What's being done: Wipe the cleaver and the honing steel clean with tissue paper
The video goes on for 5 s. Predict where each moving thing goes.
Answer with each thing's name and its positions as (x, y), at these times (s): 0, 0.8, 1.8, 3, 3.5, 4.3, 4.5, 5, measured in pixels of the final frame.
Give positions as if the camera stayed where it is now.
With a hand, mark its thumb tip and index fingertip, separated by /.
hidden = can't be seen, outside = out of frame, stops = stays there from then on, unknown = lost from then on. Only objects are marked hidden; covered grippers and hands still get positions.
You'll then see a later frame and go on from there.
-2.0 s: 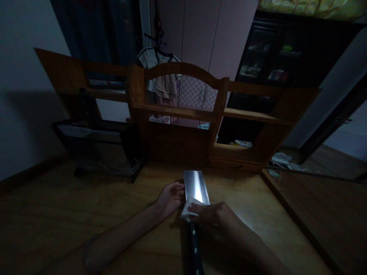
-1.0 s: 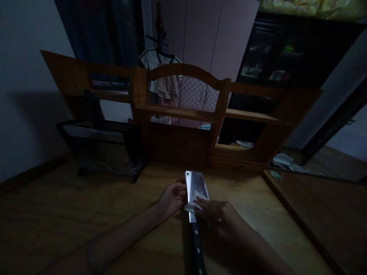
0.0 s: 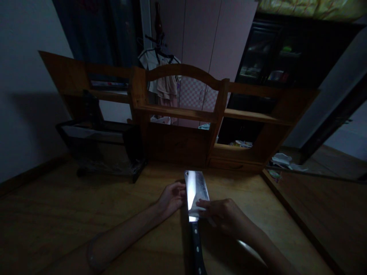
white tissue paper: (202, 208) (192, 206) (208, 214) (214, 187) (194, 197) (195, 195) stops
left hand: (185, 187)/(182, 188) (185, 186)/(185, 188) (186, 186)/(185, 188) (185, 186)/(184, 188) (185, 186)/(189, 187) stops
right hand: (210, 217)/(197, 214) (202, 224)/(185, 217) (222, 220)/(208, 224) (222, 196)/(212, 185) (201, 213)/(194, 191) (200, 211)/(196, 189) (198, 213)/(194, 191) (199, 211)/(192, 193)

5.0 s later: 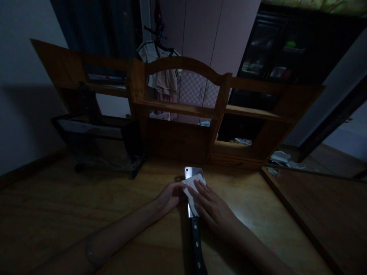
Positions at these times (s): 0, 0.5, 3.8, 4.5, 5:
white tissue paper: (194, 190) (197, 190) (201, 196) (198, 193) (199, 188)

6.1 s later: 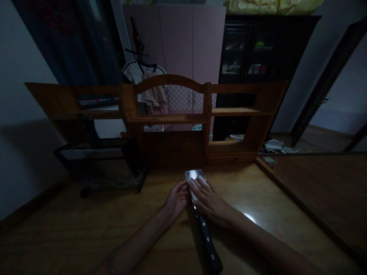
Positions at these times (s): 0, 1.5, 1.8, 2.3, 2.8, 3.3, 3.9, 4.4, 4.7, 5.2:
right hand: (196, 204)/(191, 184) (204, 190)/(204, 174) (204, 189)/(203, 182) (199, 199)/(194, 184) (200, 198)/(194, 183) (200, 196)/(193, 182) (202, 194)/(197, 180) (195, 206)/(188, 187) (195, 207)/(186, 190) (196, 202)/(188, 188)

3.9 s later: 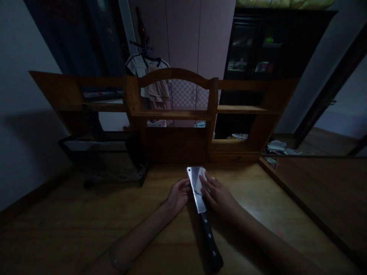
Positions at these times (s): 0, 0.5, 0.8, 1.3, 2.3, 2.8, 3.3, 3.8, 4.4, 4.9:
steel cleaver with black handle: (201, 202) (201, 203) (201, 202) (200, 202) (201, 207) (203, 214) (205, 215) stops
white tissue paper: (201, 183) (199, 185) (195, 188) (196, 189) (196, 188) (194, 193) (206, 180) (210, 181) (197, 181) (208, 182)
left hand: (189, 180)/(195, 180) (189, 180)/(194, 179) (189, 180)/(193, 179) (189, 180)/(194, 180) (191, 181)/(195, 180) (194, 183)/(198, 185) (199, 192)/(203, 187) (203, 201)/(206, 191) (202, 201)/(202, 195) (203, 201)/(206, 191)
right hand: (204, 191)/(200, 176) (198, 202)/(191, 184) (197, 203)/(189, 186) (198, 199)/(191, 184) (199, 204)/(190, 187) (203, 208)/(189, 199) (208, 189)/(200, 178) (210, 189)/(205, 180) (201, 193)/(194, 179) (210, 190)/(203, 182)

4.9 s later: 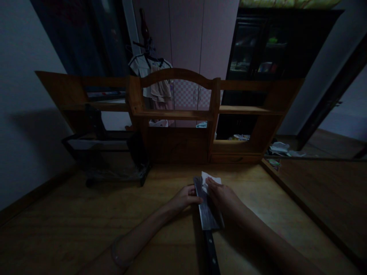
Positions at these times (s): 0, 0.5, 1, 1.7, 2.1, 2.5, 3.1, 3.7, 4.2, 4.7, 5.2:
steel cleaver with black handle: (208, 218) (207, 218) (207, 218) (206, 212) (204, 208) stops
white tissue paper: (209, 183) (201, 181) (202, 185) (209, 185) (199, 188) (212, 184) (204, 190) (204, 185) (200, 189) (211, 184) (199, 189)
left hand: (204, 202)/(207, 192) (202, 202)/(205, 193) (197, 185)/(201, 187) (193, 182)/(197, 184) (193, 181)/(199, 183) (195, 181)/(200, 183) (192, 179)/(199, 182) stops
right hand: (211, 191)/(204, 182) (204, 192)/(197, 178) (207, 194)/(196, 186) (209, 192)/(202, 187) (203, 199)/(193, 192) (211, 191)/(204, 189) (209, 198)/(200, 196) (207, 197)/(197, 188) (204, 200)/(194, 194) (210, 191)/(206, 191) (206, 202)/(193, 193)

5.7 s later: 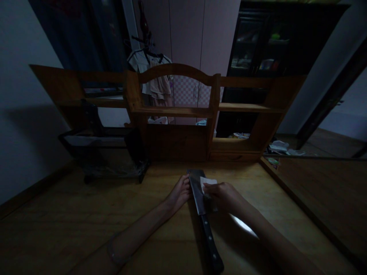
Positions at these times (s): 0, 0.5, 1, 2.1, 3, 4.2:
steel cleaver with black handle: (202, 205) (202, 205) (202, 205) (202, 205) (195, 195) (193, 193)
white tissue paper: (205, 185) (212, 184) (199, 183) (211, 187) (193, 186) (201, 180)
left hand: (190, 176)/(196, 178) (190, 176)/(197, 178) (190, 177)/(198, 178) (194, 179)/(198, 180) (189, 175)/(195, 175) (190, 181)/(191, 173)

